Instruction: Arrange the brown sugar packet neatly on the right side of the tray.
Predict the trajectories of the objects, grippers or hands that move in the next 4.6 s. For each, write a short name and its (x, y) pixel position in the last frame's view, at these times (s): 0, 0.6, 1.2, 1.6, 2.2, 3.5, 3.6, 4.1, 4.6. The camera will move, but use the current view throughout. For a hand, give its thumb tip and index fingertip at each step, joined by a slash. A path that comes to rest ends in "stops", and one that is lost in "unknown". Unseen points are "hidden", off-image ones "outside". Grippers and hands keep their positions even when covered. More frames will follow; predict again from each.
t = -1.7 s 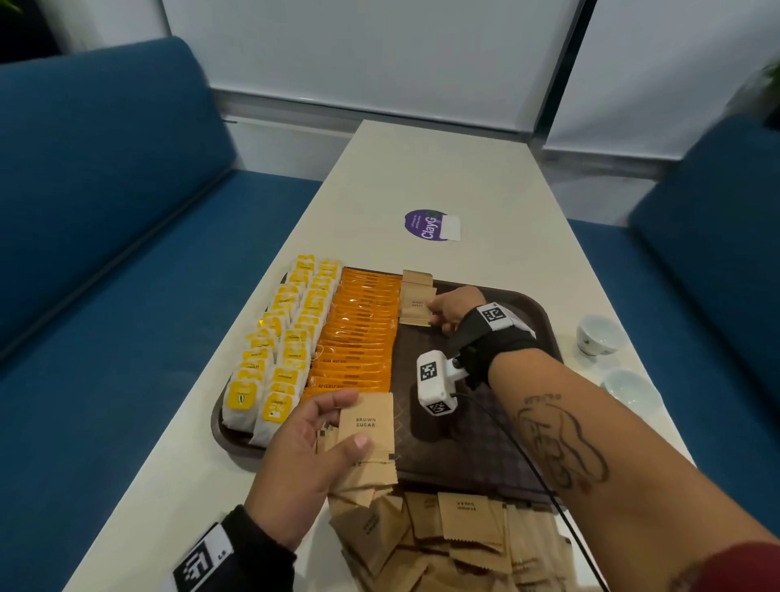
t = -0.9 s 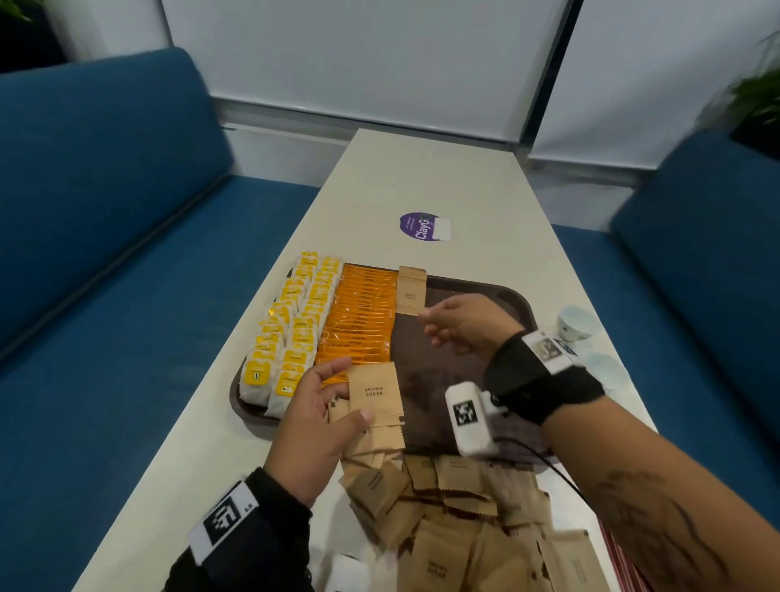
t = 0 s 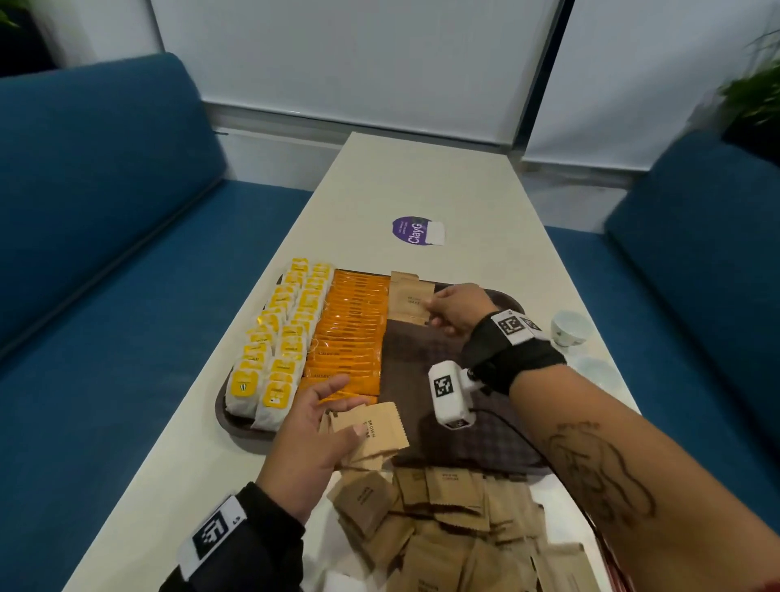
brown sugar packet: (373, 430) (370, 418) (369, 429) (369, 440) (410, 322) (400, 317) (400, 317) (400, 317) hidden
brown sugar packet: hidden hidden hidden hidden (366, 432) (366, 420) (370, 422) (408, 394) (408, 316)
brown sugar packet: hidden hidden hidden hidden hidden hidden hidden (385, 458) (374, 433)
left hand: (362, 426)/(354, 378) (358, 420)/(359, 385) (359, 424)/(348, 380) (366, 439)/(357, 400) (378, 415)/(368, 385) (371, 418)/(347, 368) (375, 420)/(347, 370) (383, 452)/(384, 414) (374, 435)/(363, 397)
right hand: (422, 302)/(424, 311) (409, 298)/(418, 315) (400, 337)/(407, 352) (380, 441)/(392, 436) (416, 311)/(421, 312) (379, 385)/(389, 386) (376, 426)/(386, 416) (416, 383)/(414, 387) (414, 310)/(418, 307)

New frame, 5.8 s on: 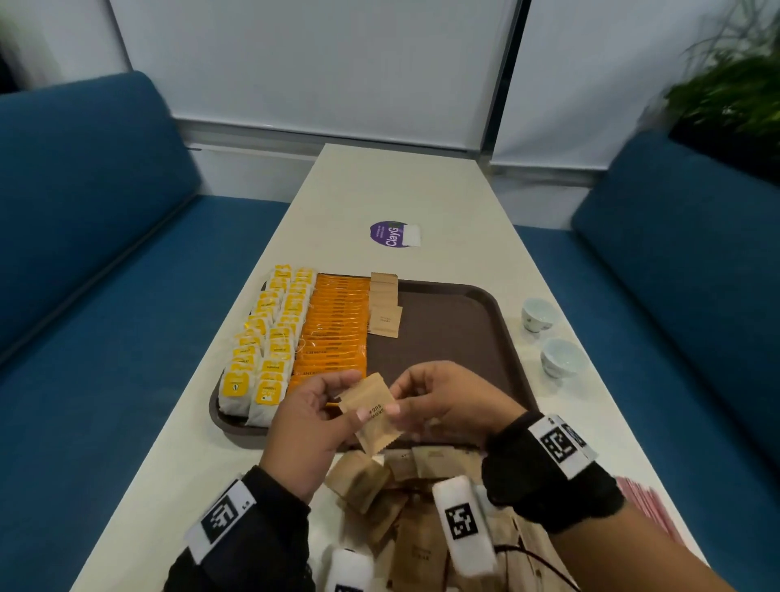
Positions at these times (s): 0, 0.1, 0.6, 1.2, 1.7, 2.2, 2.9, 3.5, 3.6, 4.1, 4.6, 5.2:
brown sugar packet: (372, 413) (375, 413) (390, 344) (384, 325) stops
bunch of brown sugar packets: (392, 491) (392, 491) (392, 491) (392, 491) (392, 491) (419, 501) (423, 500) (415, 489) (413, 489) (405, 475) (411, 448) (417, 455)
brown sugar packet: hidden hidden hidden hidden hidden hidden hidden hidden hidden (398, 440) (391, 402) (420, 399)
left hand: (366, 411)/(362, 375) (367, 411)/(363, 376) (366, 413)/(360, 381) (343, 421)/(342, 393) (347, 423)/(346, 390) (407, 544)/(387, 450) (428, 569)/(418, 443) (429, 545)/(421, 461) (432, 551)/(423, 464) (435, 564)/(416, 460) (430, 508)/(406, 440) (443, 461)/(415, 430)
right hand: (383, 412)/(387, 406) (382, 428)/(386, 416) (404, 330)/(401, 330) (388, 310)/(395, 318) (391, 306)/(399, 298) (444, 534)/(436, 452) (437, 541)/(427, 457) (434, 517)/(438, 487) (441, 522)/(444, 489) (436, 509)/(459, 480) (474, 465)/(499, 403) (445, 453)/(453, 427)

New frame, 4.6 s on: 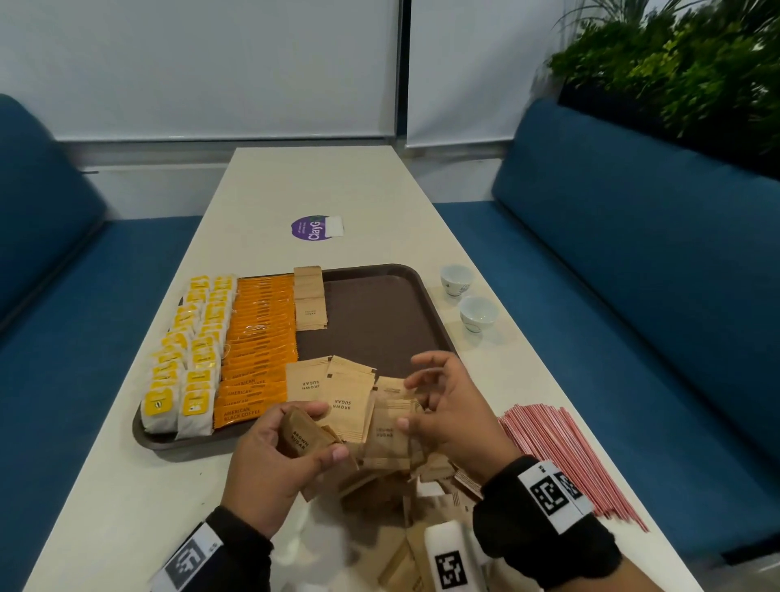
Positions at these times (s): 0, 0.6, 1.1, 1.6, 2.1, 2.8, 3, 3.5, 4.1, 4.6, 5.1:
bunch of brown sugar packets: (344, 421) (349, 426) (337, 432) (314, 441) (319, 439) (298, 446) (288, 444) (271, 439) (279, 450) (298, 478) (282, 461)
brown sugar packet: hidden hidden hidden hidden (357, 386) (361, 430) (362, 358) (315, 320) (304, 318) stops
brown sugar packet: (308, 381) (333, 371) (320, 374) (300, 383) (313, 372) (284, 366) (267, 367) (249, 366) (261, 369) (300, 397) (336, 331)
left hand: (357, 467)/(329, 413) (359, 421)/(337, 402) (357, 433)/(334, 395) (316, 473)/(326, 414) (332, 435)/(313, 396) (305, 454)/(304, 396) (290, 455)/(293, 396) (276, 429)/(266, 398) (288, 444)/(280, 403) (315, 481)/(309, 438) (280, 490)/(295, 435)
right hand: (395, 420)/(409, 360) (367, 415)/(369, 389) (353, 433)/(350, 403) (347, 436)/(337, 404) (367, 389)/(362, 385) (360, 412)/(358, 405) (369, 343)/(370, 339) (324, 322)/(326, 325) (306, 307)/(315, 311) (303, 413)/(279, 368) (348, 330)/(327, 316)

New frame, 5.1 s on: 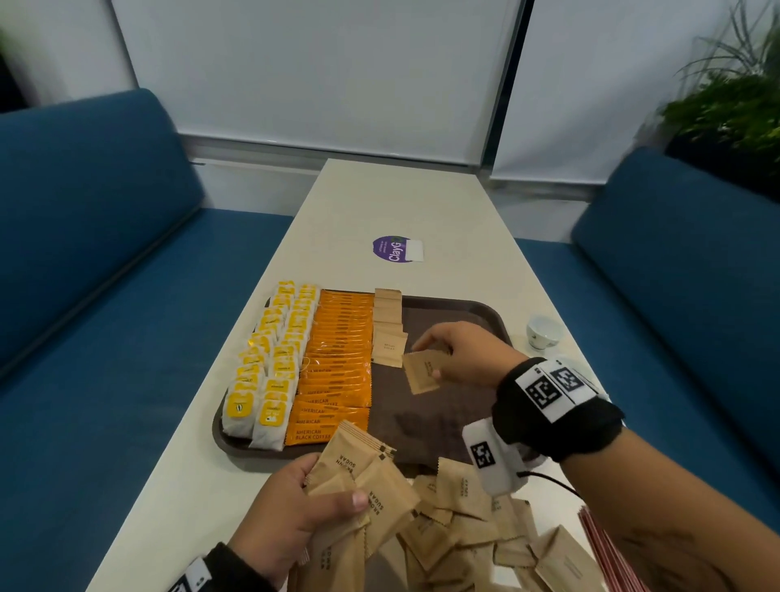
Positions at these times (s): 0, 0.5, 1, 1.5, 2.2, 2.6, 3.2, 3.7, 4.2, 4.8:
bunch of brown sugar packets: (351, 500) (347, 489) (344, 479) hidden hidden (349, 481) (352, 496) (344, 496) (329, 483) (332, 492)
brown sugar packet: (424, 371) (395, 353) (387, 354) (386, 355) (386, 355) (386, 355) (386, 355) (386, 355) hidden hidden
brown sugar packet: hidden hidden hidden hidden hidden hidden (390, 457) (394, 460) (396, 355) (383, 362)
brown sugar packet: hidden hidden hidden hidden hidden hidden (344, 442) (344, 440) (317, 436) (331, 436)
right hand: (435, 372)/(414, 351) (402, 366)/(410, 378) (399, 371)/(402, 364) (402, 347)/(398, 330) (406, 388)/(391, 372) (391, 386)/(392, 367) (399, 441)/(414, 441) (397, 453)/(389, 445) (407, 360)/(408, 369) (362, 362)/(379, 372)

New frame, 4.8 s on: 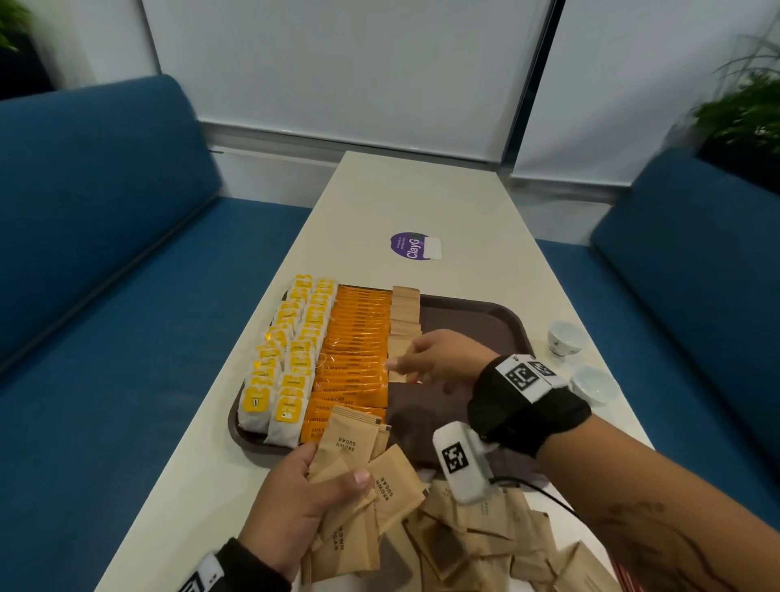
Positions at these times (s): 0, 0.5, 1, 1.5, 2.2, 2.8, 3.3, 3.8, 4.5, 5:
bunch of brown sugar packets: (350, 498) (369, 557) (360, 508) (351, 497) (363, 506) (368, 522) (359, 501) (356, 499) (378, 544) (366, 519)
brown sugar packet: (350, 439) (399, 475) (430, 361) (406, 375) (409, 384) (409, 384) hidden hidden hidden hidden
brown sugar packet: (392, 486) (429, 563) (405, 509) (393, 493) (416, 507) (431, 533) (422, 383) (406, 384) (412, 395) (412, 395)
brown sugar packet: hidden hidden hidden hidden hidden (393, 460) (373, 448) (370, 444) (425, 469) (421, 451)
left hand: (381, 487)/(363, 444) (413, 564)/(401, 495) (389, 554)/(379, 474) (381, 508)/(368, 464) (399, 504)/(383, 459) (410, 528)/(388, 468) (390, 521)/(374, 459) (386, 504)/(369, 452) (418, 551)/(402, 481) (399, 502)/(378, 457)
right hand: (382, 363)/(398, 374) (389, 466)/(384, 451) (432, 383)/(431, 385) (413, 382)/(424, 388) (415, 490)/(406, 447) (429, 528)/(425, 494) (434, 388)/(435, 394) (416, 378)/(423, 390) (433, 472)/(434, 443) (426, 443)/(423, 459)

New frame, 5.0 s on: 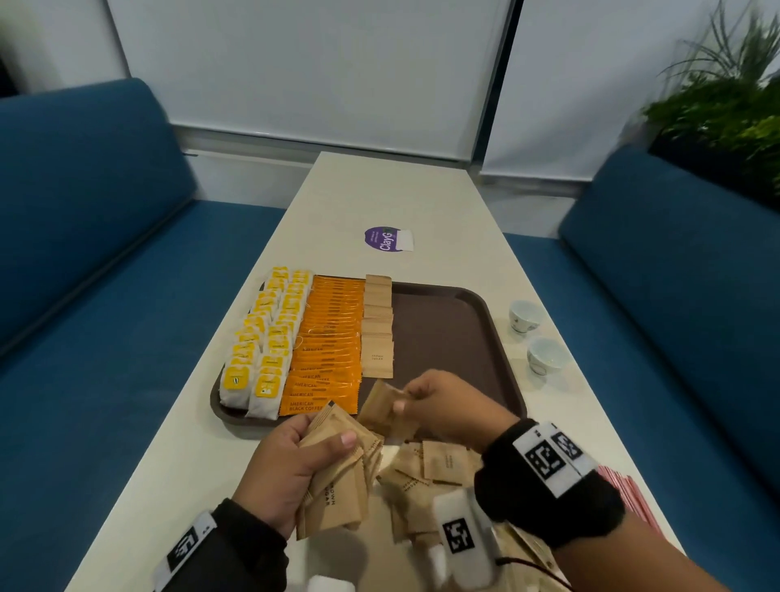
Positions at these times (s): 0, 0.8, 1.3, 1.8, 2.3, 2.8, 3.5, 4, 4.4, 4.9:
bunch of brown sugar packets: (338, 466) (334, 453) (335, 447) (340, 459) (322, 453) (335, 440) (336, 434) (353, 472) (353, 484) (344, 454)
brown sugar packet: (388, 410) (377, 365) (375, 366) (375, 366) (375, 366) hidden hidden hidden hidden hidden
brown sugar packet: hidden hidden hidden (366, 481) (367, 476) (392, 380) (376, 376) stops
brown sugar packet: hidden hidden hidden hidden (322, 471) (323, 458) (328, 449) (344, 456) (335, 462) (336, 422)
left hand: (366, 447)/(349, 417) (348, 428)/(343, 414) (340, 413)/(344, 405) (339, 438)/(348, 420) (319, 434)/(331, 423) (324, 421)/(335, 409) (326, 414)/(338, 401) (382, 467)/(362, 433) (364, 501)/(348, 439) (357, 459)/(335, 397)
right hand: (391, 401)/(389, 415) (381, 375)/(393, 383) (354, 382)/(371, 387) (370, 457)/(390, 430) (384, 444)/(398, 450) (392, 368)/(394, 361) (371, 348)/(381, 345) (358, 468)/(367, 447) (354, 439)/(365, 447) (361, 403)/(367, 407)

